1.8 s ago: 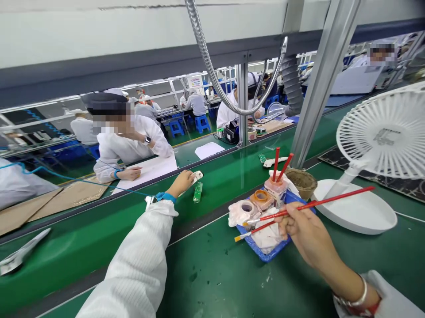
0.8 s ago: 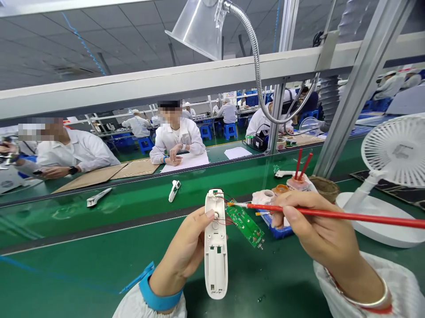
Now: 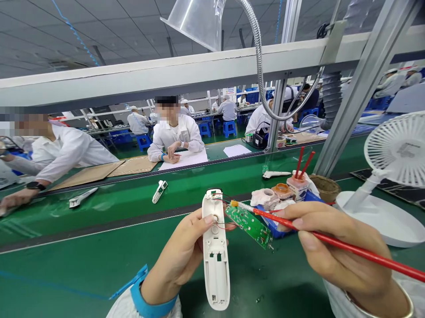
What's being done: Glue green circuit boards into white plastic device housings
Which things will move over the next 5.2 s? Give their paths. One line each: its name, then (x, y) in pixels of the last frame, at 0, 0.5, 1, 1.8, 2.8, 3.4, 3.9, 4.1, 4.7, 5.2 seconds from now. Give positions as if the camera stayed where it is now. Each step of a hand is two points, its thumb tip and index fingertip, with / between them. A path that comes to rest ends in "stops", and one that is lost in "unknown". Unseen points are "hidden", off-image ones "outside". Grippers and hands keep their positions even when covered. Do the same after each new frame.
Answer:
red-handled glue brush: (332, 242) (354, 201) (361, 196) (359, 203) (255, 267) (233, 265) (236, 271) (276, 267) (301, 270) (308, 279)
white housing with wired green circuit board: (215, 250) (202, 197) (212, 173) (212, 173) hidden hidden hidden hidden hidden hidden
white housing with wired green circuit board: (276, 174) (276, 174) (276, 174) (233, 174) (225, 273) (225, 260) (203, 252) (195, 251) (198, 253) (190, 259)
left hand: (216, 214)/(225, 214) (202, 183)/(206, 184) (240, 169)/(238, 168) (223, 173)/(221, 173) (219, 246)/(211, 211) (222, 233)/(208, 205) (207, 224)/(202, 203) (203, 222)/(198, 203) (204, 227)/(201, 205) (200, 225)/(194, 205)
right hand: (299, 230)/(293, 231) (304, 197)/(302, 201) (316, 199)/(312, 206) (316, 200)/(312, 207) (237, 250)/(235, 263) (233, 249)/(224, 250) (237, 275)/(239, 298) (278, 298)/(269, 302) (304, 242)/(276, 270) (333, 268)/(292, 280)

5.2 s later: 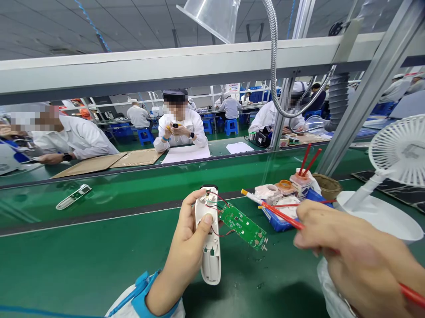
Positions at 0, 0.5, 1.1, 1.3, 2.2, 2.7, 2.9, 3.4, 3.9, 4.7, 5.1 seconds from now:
red-handled glue brush: (329, 246) (318, 256) (311, 211) (298, 207) stops
white housing with wired green circuit board: (209, 236) (210, 233) (203, 218) (204, 219) (215, 208) (213, 204) (214, 204) (218, 205) (218, 215) (226, 224) (229, 225)
left hand: (211, 211)/(204, 192) (210, 211)/(203, 194) (206, 198)/(195, 181) (208, 199)/(197, 181) (208, 216)/(230, 200) (206, 213)/(222, 201) (207, 212)/(222, 202) (222, 219)/(228, 206) (216, 212)/(227, 214) (220, 203)/(211, 188) (224, 206)/(216, 191)
right hand: (347, 243)/(305, 256) (307, 243)/(287, 259) (293, 201)/(299, 210) (292, 207)/(297, 214) (238, 241)/(229, 229) (227, 228)/(224, 216) (224, 220)/(224, 214) (227, 210)/(230, 216) (218, 220)/(224, 220) (226, 212)/(231, 195) (227, 212)/(232, 194)

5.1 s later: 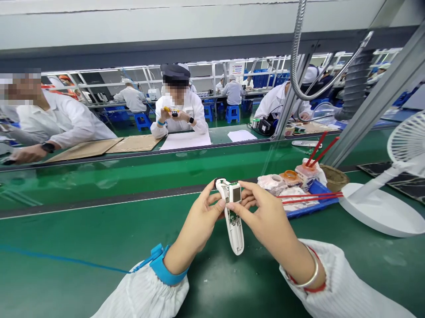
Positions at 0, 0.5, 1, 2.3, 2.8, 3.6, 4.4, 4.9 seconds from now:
white housing with wired green circuit board: (232, 216) (231, 214) (231, 212) (231, 213) (231, 219) (227, 224) (225, 225) (204, 189)
left hand: (227, 197)/(218, 180) (226, 196)/(217, 179) (227, 198)/(217, 180) (227, 197)/(217, 179) (227, 198)/(220, 181) (231, 205)/(216, 192) (224, 198)/(211, 195) (205, 169)/(205, 168)
right hand: (230, 203)/(235, 185) (231, 204)/(233, 189) (231, 204)/(232, 183) (233, 201)/(234, 181) (229, 205)/(232, 183) (227, 214)/(222, 192) (220, 217)/(216, 209) (274, 205)/(266, 201)

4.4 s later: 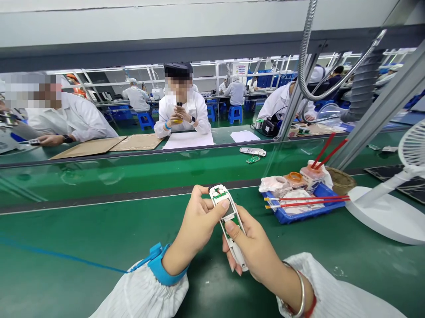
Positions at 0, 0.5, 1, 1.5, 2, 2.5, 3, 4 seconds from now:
red-handled glue brush: (308, 204) (308, 204) (323, 196) (339, 201) (359, 207) (391, 183) (375, 208) (380, 187)
white housing with wired green circuit board: (229, 227) (207, 189) (201, 176) (197, 167) (194, 160) hidden hidden hidden
white housing with wired green circuit board: (252, 152) (252, 152) (252, 152) (242, 149) (235, 151) (260, 161) (238, 194) (243, 191)
left hand: (229, 199)/(215, 196) (208, 169)/(208, 168) unknown
right hand: (224, 218)/(219, 210) (279, 207)/(270, 203) (302, 201)/(302, 206) unknown

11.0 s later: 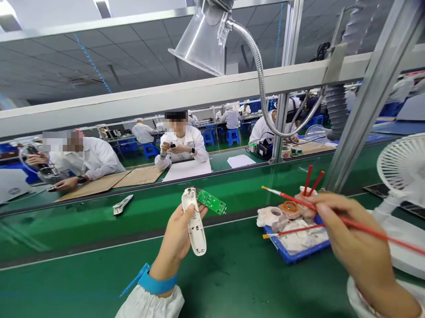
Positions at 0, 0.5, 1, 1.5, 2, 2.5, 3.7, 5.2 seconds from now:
red-handled glue brush: (342, 220) (302, 195) (353, 214) (345, 218) (328, 230) (313, 236) (309, 235) (309, 235)
white housing with wired green circuit board: (194, 222) (203, 238) (217, 250) (215, 247) (204, 235) (206, 244) (208, 216) (217, 235)
left hand: (194, 203)/(197, 200) (207, 213)/(210, 211) (224, 223)/(229, 216) (221, 222)/(224, 212) (210, 213)/(213, 205) (212, 219)/(217, 213) (207, 227)/(221, 211) (220, 224)/(231, 219)
right hand: (315, 208)/(311, 205) (282, 200)/(286, 206) (292, 208)/(297, 210) (276, 207)/(278, 212) (309, 222)/(314, 226) (299, 228)/(320, 253) (219, 241)/(221, 228) (220, 237)/(222, 211)

